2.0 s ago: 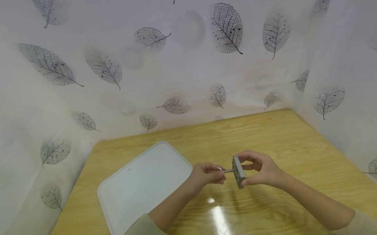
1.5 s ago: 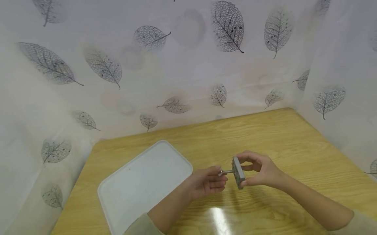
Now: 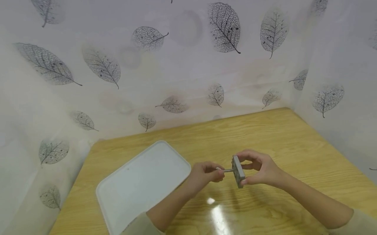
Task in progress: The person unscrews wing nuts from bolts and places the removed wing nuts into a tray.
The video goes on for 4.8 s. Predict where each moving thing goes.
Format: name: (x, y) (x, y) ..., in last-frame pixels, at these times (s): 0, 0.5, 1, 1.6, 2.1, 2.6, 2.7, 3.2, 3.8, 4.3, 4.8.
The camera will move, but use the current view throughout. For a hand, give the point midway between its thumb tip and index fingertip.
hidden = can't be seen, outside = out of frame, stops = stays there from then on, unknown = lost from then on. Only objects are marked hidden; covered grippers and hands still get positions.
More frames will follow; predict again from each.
silver wing nut: (219, 170) (216, 171) (202, 179) (184, 178) (167, 176) (162, 174) (161, 174) (162, 173) (162, 174) (162, 174) hidden
gray square base with bolt: (238, 171) (238, 170) (238, 167) (239, 167) (236, 170) (231, 172) (231, 172) (230, 171) (230, 171) (234, 170) hidden
left hand: (224, 172) (219, 174) (206, 182) (185, 180) (169, 179) (163, 178) stops

